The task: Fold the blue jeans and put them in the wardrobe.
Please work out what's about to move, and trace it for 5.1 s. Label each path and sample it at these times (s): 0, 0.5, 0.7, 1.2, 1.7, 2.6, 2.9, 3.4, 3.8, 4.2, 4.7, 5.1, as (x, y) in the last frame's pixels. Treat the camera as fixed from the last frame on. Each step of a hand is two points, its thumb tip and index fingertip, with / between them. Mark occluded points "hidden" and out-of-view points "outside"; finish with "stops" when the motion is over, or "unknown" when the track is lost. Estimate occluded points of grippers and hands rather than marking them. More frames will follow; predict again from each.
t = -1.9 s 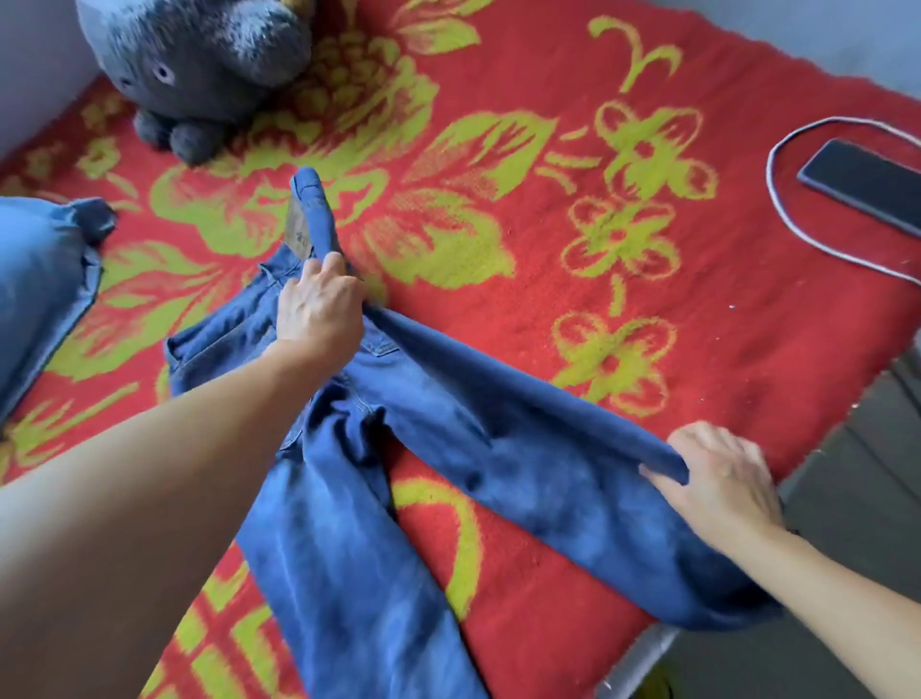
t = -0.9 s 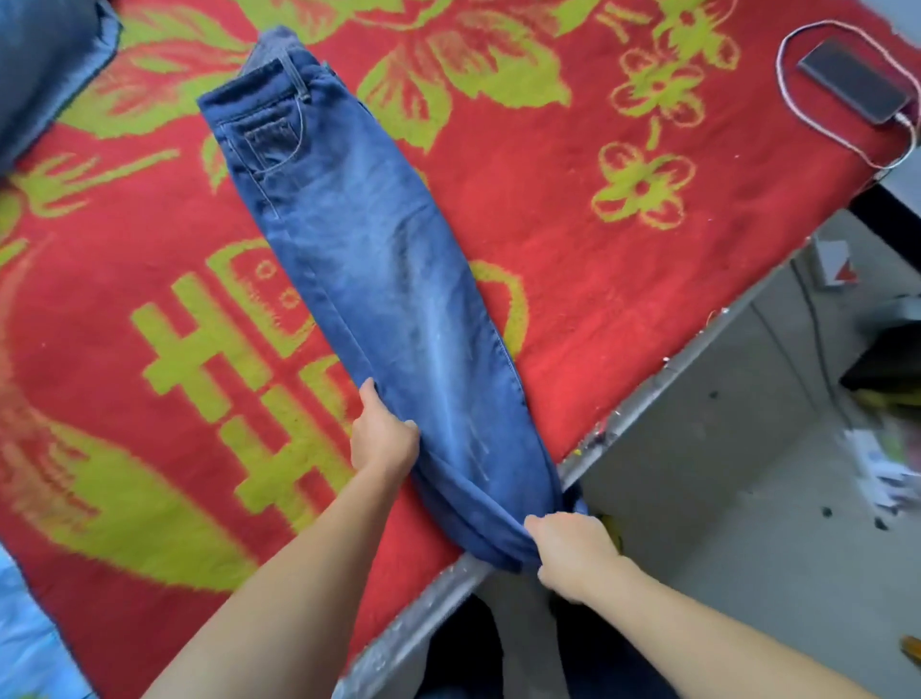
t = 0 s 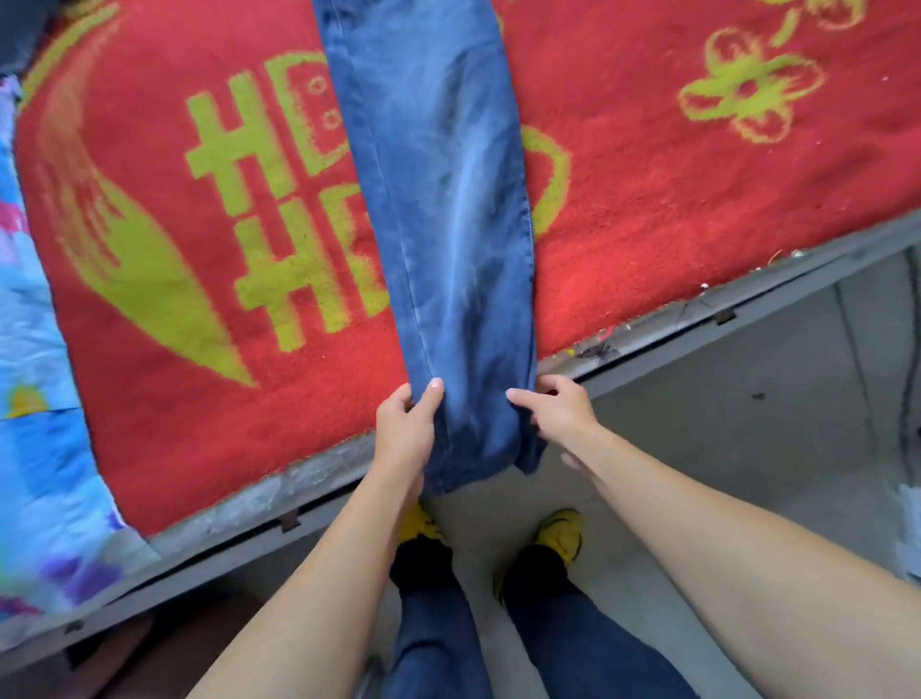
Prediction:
blue jeans: (446, 180) (453, 211) (445, 233) (445, 246) (463, 291) (439, 191) (437, 162) (433, 174) (424, 149) (385, 7) (408, 64) (408, 43)
left hand: (438, 384)/(447, 387) (480, 405)/(474, 407) (455, 448)/(405, 420) (473, 535)/(428, 474) (497, 625)/(452, 555) (393, 258)/(396, 259) (385, 302)/(392, 264) (405, 372)/(424, 309) (382, 316)/(406, 323) (301, 28)/(308, 5) (397, 251)/(378, 156) (363, 188)/(388, 164)
right hand: (505, 392)/(518, 392) (532, 437)/(538, 435) (529, 452)/(557, 483) (511, 522)/(530, 430) (545, 597)/(554, 562) (513, 245)/(512, 237) (516, 252)/(492, 207) (548, 329)/(494, 304) (506, 289)/(485, 290) outside (506, 213)/(451, 132) (485, 162)/(448, 137)

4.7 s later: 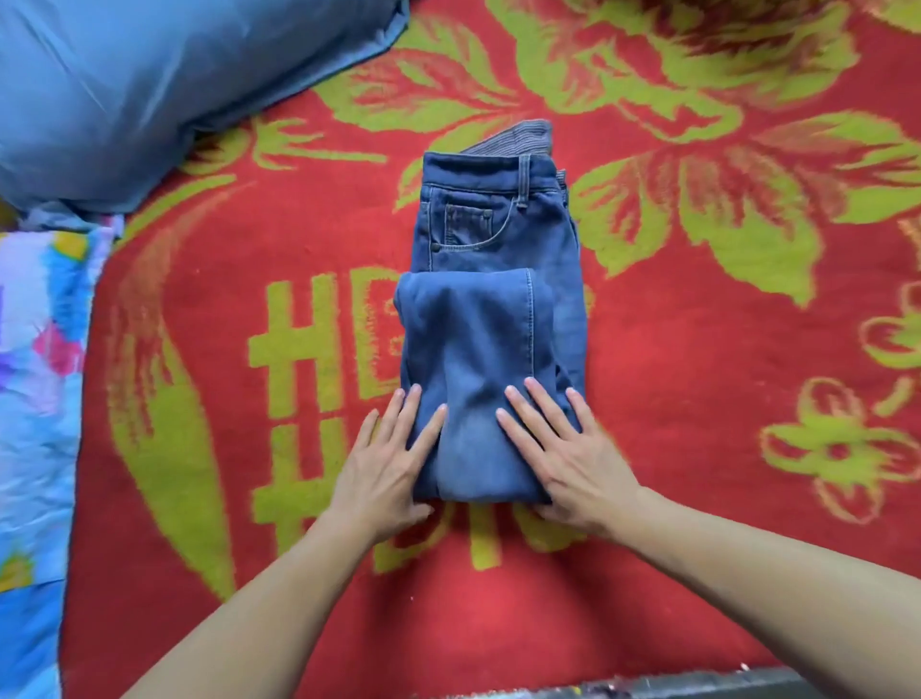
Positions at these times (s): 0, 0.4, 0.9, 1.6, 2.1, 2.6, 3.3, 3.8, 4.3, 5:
blue jeans: (489, 331) (490, 342) (491, 400) (511, 419) (508, 493) (493, 634) hidden hidden hidden outside
left hand: (425, 521)/(434, 412) (407, 483)/(440, 443) (425, 319)/(411, 291) (467, 389)/(427, 348) (492, 461)/(477, 405) (469, 565)/(445, 495) unknown
right hand: (548, 520)/(513, 414) (538, 500)/(508, 443) (556, 310)/(545, 302) (505, 380)/(517, 325) (520, 478)/(541, 416) (512, 573)/(528, 519) outside unknown

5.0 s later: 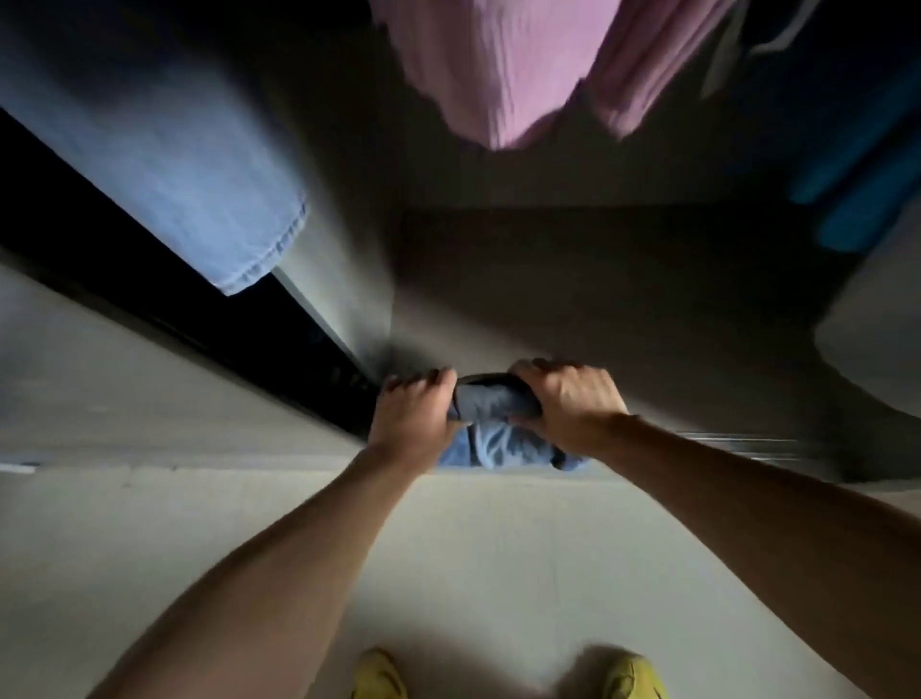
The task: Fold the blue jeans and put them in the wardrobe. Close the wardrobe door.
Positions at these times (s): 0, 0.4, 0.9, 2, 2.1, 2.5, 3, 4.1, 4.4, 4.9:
blue jeans: (494, 422) (484, 347) (482, 345) (437, 333) (437, 333) (437, 333) (437, 333) (437, 333) hidden hidden
left hand: (463, 432)/(444, 403) (436, 318)/(424, 287) (466, 355)/(454, 326) (385, 543)/(386, 544) (345, 577)/(348, 572) unknown
right hand: (506, 418)/(510, 371) (502, 317)/(517, 275) (495, 362)/(511, 321) (519, 544)/(536, 518) (513, 581)/(535, 550) outside unknown

